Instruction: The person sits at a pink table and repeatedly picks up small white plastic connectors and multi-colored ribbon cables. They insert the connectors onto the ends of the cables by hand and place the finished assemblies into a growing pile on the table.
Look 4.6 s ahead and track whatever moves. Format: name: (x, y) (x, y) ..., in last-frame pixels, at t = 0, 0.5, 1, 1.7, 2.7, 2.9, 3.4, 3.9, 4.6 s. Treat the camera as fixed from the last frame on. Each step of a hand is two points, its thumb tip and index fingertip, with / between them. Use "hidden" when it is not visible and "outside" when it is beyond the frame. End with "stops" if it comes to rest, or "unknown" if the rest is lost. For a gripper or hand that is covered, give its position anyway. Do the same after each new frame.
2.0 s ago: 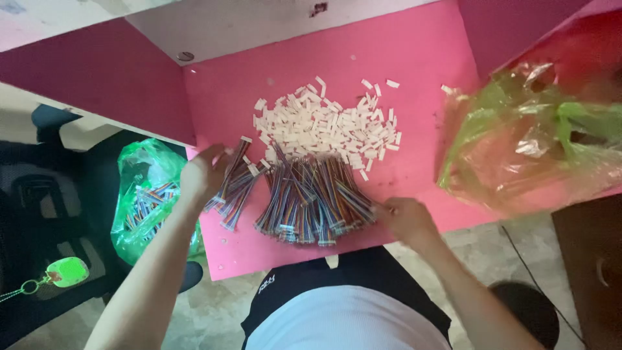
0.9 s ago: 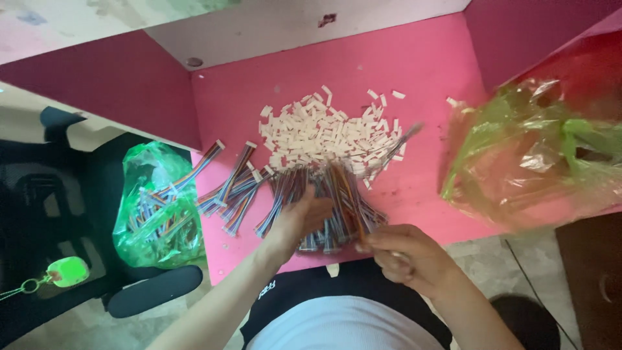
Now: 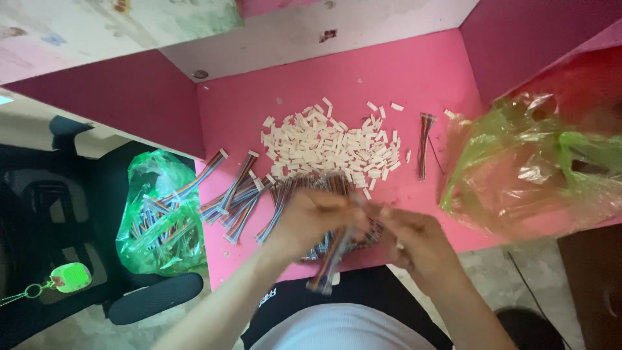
multi-colored ribbon cable: (336, 248) (337, 258) (338, 256) (327, 262) (314, 262) (311, 261) stops
small white plastic connector: hidden hidden hidden (366, 220) (373, 239) stops
handful of white plastic connectors: (399, 245) (401, 239) (400, 241) (399, 245) (406, 255) (410, 256) (413, 256) stops
left hand: (356, 214)/(363, 217) (364, 225)/(369, 228) (366, 223)/(373, 232) (361, 244)/(367, 251) (357, 246)/(358, 256) (359, 245)/(358, 254) (361, 246)/(358, 257) (361, 246)/(359, 256) (361, 244)/(362, 252)
right hand: (388, 214)/(367, 211) (380, 207)/(372, 219) (377, 206)/(369, 208) (380, 222)/(369, 211) (385, 237)/(370, 230) (384, 234)/(368, 230) (386, 235)/(372, 230) (388, 236)/(374, 228) (383, 232)/(371, 229)

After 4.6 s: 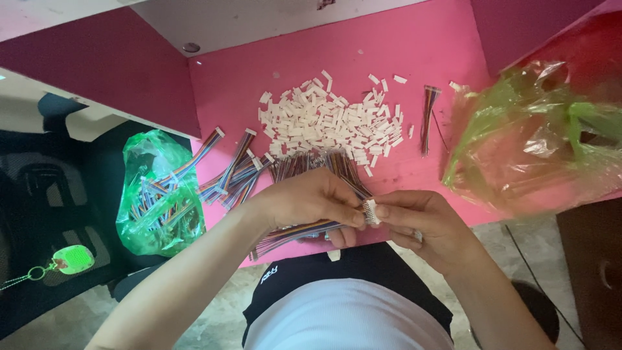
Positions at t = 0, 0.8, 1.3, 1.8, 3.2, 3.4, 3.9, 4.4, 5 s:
multi-colored ribbon cable: (303, 230) (317, 226) (329, 208) (219, 161) (211, 156) stops
multi-colored ribbon cable: hidden hidden hidden (358, 190) (364, 166) (343, 184) (344, 181) (349, 174) (333, 234)
small white plastic connector: (371, 210) (367, 211) (367, 200) (240, 143) (233, 135) stops
handful of white plastic connectors: (417, 233) (404, 216) hidden hidden hidden hidden hidden hidden hidden
left hand: (361, 221)/(361, 229) (358, 217)/(348, 231) (353, 211)/(350, 212) (239, 149)/(237, 152) (367, 204)/(374, 207) (335, 135)/(351, 140) (336, 133)/(354, 137) (353, 175)/(363, 177) (370, 200)/(375, 201)
right hand: (383, 209)/(371, 206) (371, 217)/(367, 209) (375, 203)/(367, 198) (374, 202)/(382, 200) (367, 216)/(361, 229) (357, 232)/(370, 253) (356, 229)/(344, 241) (356, 229)/(352, 242) (382, 177)/(368, 186)

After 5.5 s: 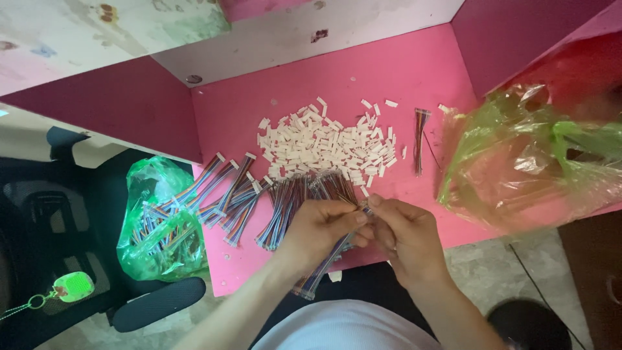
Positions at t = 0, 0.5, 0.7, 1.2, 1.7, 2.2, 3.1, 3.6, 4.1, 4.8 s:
multi-colored ribbon cable: (333, 253) (325, 253) (323, 245) (322, 261) (313, 260) (311, 254) (310, 253) (312, 254) (312, 251) (320, 242)
handful of white plastic connectors: hidden hidden (393, 236) (397, 257) (406, 259) (407, 257) (411, 260) (402, 235) (398, 233) (393, 232)
left hand: (362, 216)/(369, 224) (357, 218)/(365, 223) (350, 213)/(357, 218) (357, 241)/(364, 247) (355, 251)/(357, 258) (354, 248)/(354, 254) (356, 244)/(355, 252) (355, 246)/(351, 253) (355, 238)/(358, 249) (356, 233)/(351, 246)
right hand: (379, 199)/(380, 223) (380, 203)/(373, 224) (392, 212)/(367, 197) (377, 234)/(364, 222) (378, 239)/(364, 233) (383, 240)/(367, 229) (380, 239)/(366, 229) (377, 236)/(366, 227) (369, 234)/(363, 226) (366, 233)/(362, 225)

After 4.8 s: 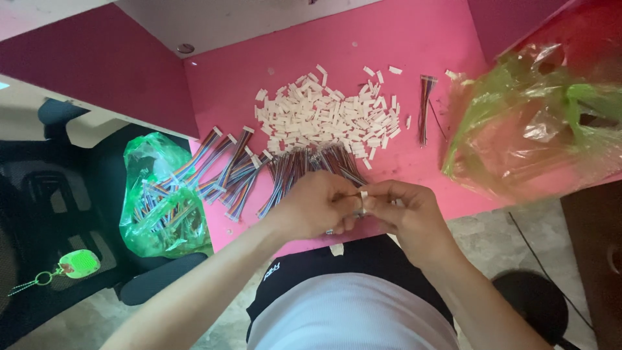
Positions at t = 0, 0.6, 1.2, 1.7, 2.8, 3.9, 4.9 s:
multi-colored ribbon cable: (321, 212) (322, 205) (223, 171) (218, 170) stops
multi-colored ribbon cable: hidden hidden (356, 187) (346, 194) (374, 161) (344, 222) (333, 234)
small white plastic connector: (364, 199) (355, 195) (247, 151) stops
left hand: (358, 204)/(353, 217) (350, 204)/(344, 215) (255, 154)/(245, 139) (330, 200)/(327, 199) (334, 179)/(363, 182) (367, 183)/(372, 184) (363, 202)/(366, 206)
right hand: (369, 203)/(364, 196) (362, 198)/(356, 191) (353, 215)/(370, 201) (348, 223)/(365, 207) (402, 213)/(380, 214) (390, 193)/(382, 208) (381, 173)/(384, 209)

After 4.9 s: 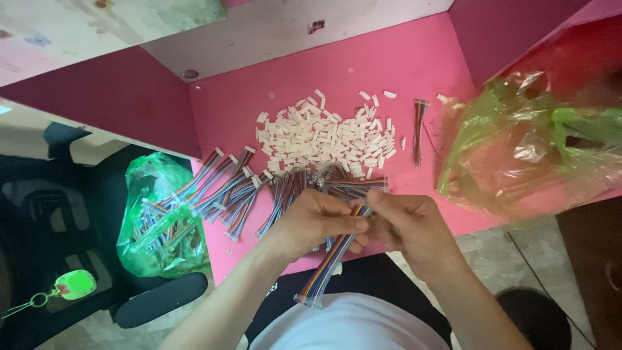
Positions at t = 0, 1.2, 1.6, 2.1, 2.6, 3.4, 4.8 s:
multi-colored ribbon cable: (333, 255) (320, 257) (312, 257) (309, 255) (307, 251) stops
small white plastic connector: hidden (371, 211) (364, 231) (366, 234) (369, 233) (369, 227) (368, 222)
handful of white plastic connectors: hidden (385, 235) (394, 248) (397, 249) (400, 249) (404, 239) (403, 224)
left hand: (361, 223)/(365, 226) (352, 232)/(358, 239) (352, 240)/(356, 249) (352, 245)/(351, 252) (353, 242)/(352, 249) (356, 240)/(353, 248) (358, 239)/(354, 245)
right hand: (379, 195)/(383, 229) (375, 217)/(357, 205) (377, 235)/(365, 230) (380, 235)/(367, 227) (383, 234)/(369, 226) (382, 234)/(371, 226) (377, 229)/(371, 224)

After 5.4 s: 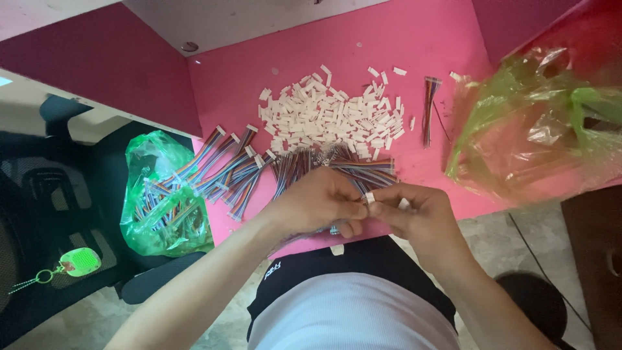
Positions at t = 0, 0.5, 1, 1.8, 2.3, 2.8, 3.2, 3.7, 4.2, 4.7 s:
multi-colored ribbon cable: (313, 227) (315, 221) (307, 227) (320, 211) (317, 203) (321, 208) (321, 206) (322, 207) (308, 204) (319, 204)
handful of white plastic connectors: (404, 204) (404, 200) (399, 202) (397, 201) (399, 200) (395, 201) (396, 198) (392, 202) (397, 220) hidden
left hand: (364, 210)/(360, 219) (360, 209)/(359, 220) (358, 211)/(356, 221) (357, 204)/(349, 221) (351, 205)/(344, 215) (357, 206)/(347, 218) (355, 202)/(346, 215) (355, 206)/(350, 214) (345, 215)/(350, 199) (349, 204)/(349, 195)
right hand: (375, 208)/(372, 202) (382, 206)/(373, 197) (377, 210)/(371, 202) (371, 205)/(367, 198) (377, 203)/(370, 197) (371, 204)/(364, 200) (372, 201)/(368, 193) (372, 202)/(367, 198) (376, 195)/(373, 191) (374, 198)/(361, 191)

